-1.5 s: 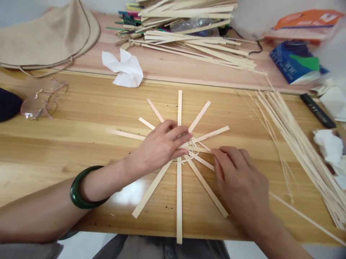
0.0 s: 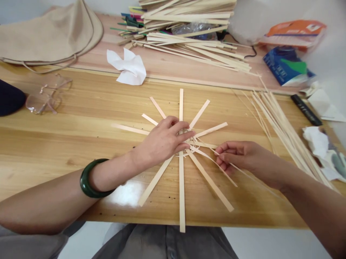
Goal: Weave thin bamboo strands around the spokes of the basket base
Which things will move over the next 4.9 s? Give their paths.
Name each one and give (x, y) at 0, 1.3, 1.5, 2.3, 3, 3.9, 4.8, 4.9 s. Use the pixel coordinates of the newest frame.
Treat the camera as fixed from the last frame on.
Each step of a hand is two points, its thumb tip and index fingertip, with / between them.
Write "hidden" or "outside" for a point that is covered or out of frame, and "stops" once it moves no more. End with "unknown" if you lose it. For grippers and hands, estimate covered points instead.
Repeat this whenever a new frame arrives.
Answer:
thin bamboo weaving strand: (219, 155) (189, 173) (191, 175) (216, 191) (199, 187) (191, 205) (190, 211) (190, 213)
left hand: (191, 148)/(195, 134) (189, 146)/(193, 133) (189, 146)/(191, 133) (187, 145)/(185, 133) (187, 146)/(180, 137) (189, 152)/(179, 136) (187, 157)/(179, 133) (188, 157)/(179, 132)
right hand: (217, 154)/(218, 159) (185, 197)/(178, 192) (192, 199)/(186, 195) (217, 196)/(208, 202) (202, 217)/(195, 205) (191, 219)/(184, 201) unknown

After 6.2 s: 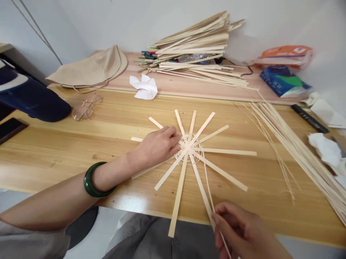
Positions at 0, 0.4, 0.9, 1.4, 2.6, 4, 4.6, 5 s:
bamboo basket base with radial spokes: (187, 148) (188, 148) (188, 148) (190, 146) (191, 145) (184, 133) stops
thin bamboo weaving strand: hidden (217, 188) (225, 188) (216, 188) (193, 164) hidden hidden (161, 149)
left hand: (179, 145)/(178, 142) (180, 162)/(180, 139) (180, 163)/(179, 139) (186, 164)/(177, 141) (191, 163)/(176, 143) (180, 148)/(175, 128) (176, 136)/(175, 130) (177, 168)/(173, 164)

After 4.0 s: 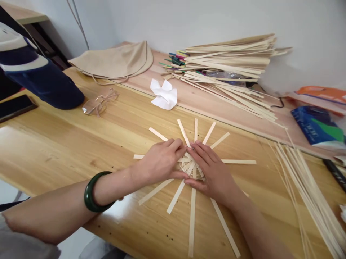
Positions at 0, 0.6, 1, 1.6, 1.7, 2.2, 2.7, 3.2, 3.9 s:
thin bamboo weaving strand: hidden hidden (166, 174) (166, 174) (166, 174) (181, 178) (185, 179) (178, 180) (180, 192)
left hand: (186, 177)/(185, 151) (187, 169)/(187, 157) (179, 205)/(175, 197) (170, 198)/(173, 198) (172, 198)/(174, 200) (178, 195)/(184, 172) (178, 193)/(186, 178) (175, 195)/(184, 190) (174, 204)/(173, 208)

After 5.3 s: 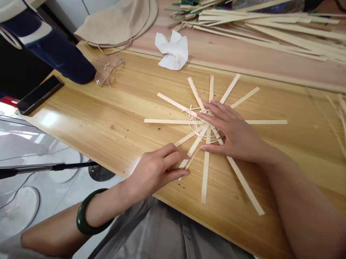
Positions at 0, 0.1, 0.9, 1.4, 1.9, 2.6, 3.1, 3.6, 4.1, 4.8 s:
bamboo basket base with radial spokes: (209, 123) (208, 124) (210, 123) (209, 122) (209, 123) (208, 123) (208, 122) (208, 122) (208, 125) (208, 131)
thin bamboo weaving strand: (192, 157) (192, 157) (191, 156) (195, 152) (196, 152) (188, 159) (191, 157) (194, 152) (185, 143) (172, 132)
left hand: (186, 172)/(188, 160) (187, 173)/(189, 161) (185, 174)/(196, 142) (191, 154)/(196, 143) (192, 150)/(190, 141) (181, 153)/(178, 155) (180, 164)/(183, 167) (192, 143)/(190, 141) (190, 143)/(190, 140) (191, 162)/(192, 144)

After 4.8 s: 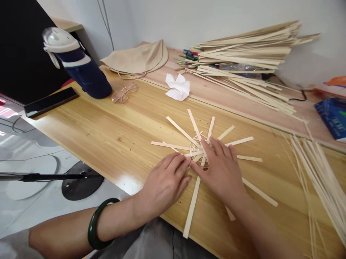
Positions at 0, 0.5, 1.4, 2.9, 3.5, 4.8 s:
bamboo basket base with radial spokes: (203, 151) (196, 157) (192, 155) (194, 158) hidden (194, 158)
thin bamboo weaving strand: (174, 149) (182, 134) (199, 131) (193, 130) (196, 128) (195, 125)
left hand: (189, 177)/(190, 161) (190, 165)/(184, 150) (192, 177)/(195, 142) (196, 181)/(195, 138) unknown
right hand: (192, 159)/(202, 141) (222, 171)/(208, 154) (211, 130)/(205, 127) (200, 128)/(199, 132) (205, 126)/(198, 128) (202, 126)/(202, 129)

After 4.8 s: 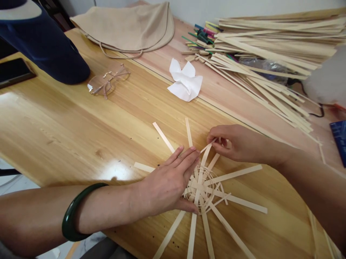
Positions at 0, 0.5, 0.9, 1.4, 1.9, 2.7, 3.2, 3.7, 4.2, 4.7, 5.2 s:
thin bamboo weaving strand: (207, 147) (207, 146) (213, 143) (217, 163) (218, 166) (223, 171) (227, 170) (223, 189) (220, 189) (220, 193) (220, 195)
left hand: (201, 220)/(201, 159) (200, 220)/(201, 159) (200, 219)/(202, 159) (197, 216)/(207, 155) (198, 182)/(205, 157) (211, 189)/(217, 169) (212, 187)/(217, 169) (211, 188)/(216, 173) (211, 189)/(215, 173) (212, 187)/(213, 172) (212, 190)/(222, 189)
right hand: (213, 144)/(211, 147) (213, 138)/(208, 143) (214, 140)/(210, 144) (228, 166)/(225, 169) (231, 169)/(228, 170) (235, 177)/(230, 177) (246, 188)/(240, 175) (234, 184)/(233, 183) (228, 191)/(226, 195) (224, 200)/(221, 199) (223, 198)/(223, 202)

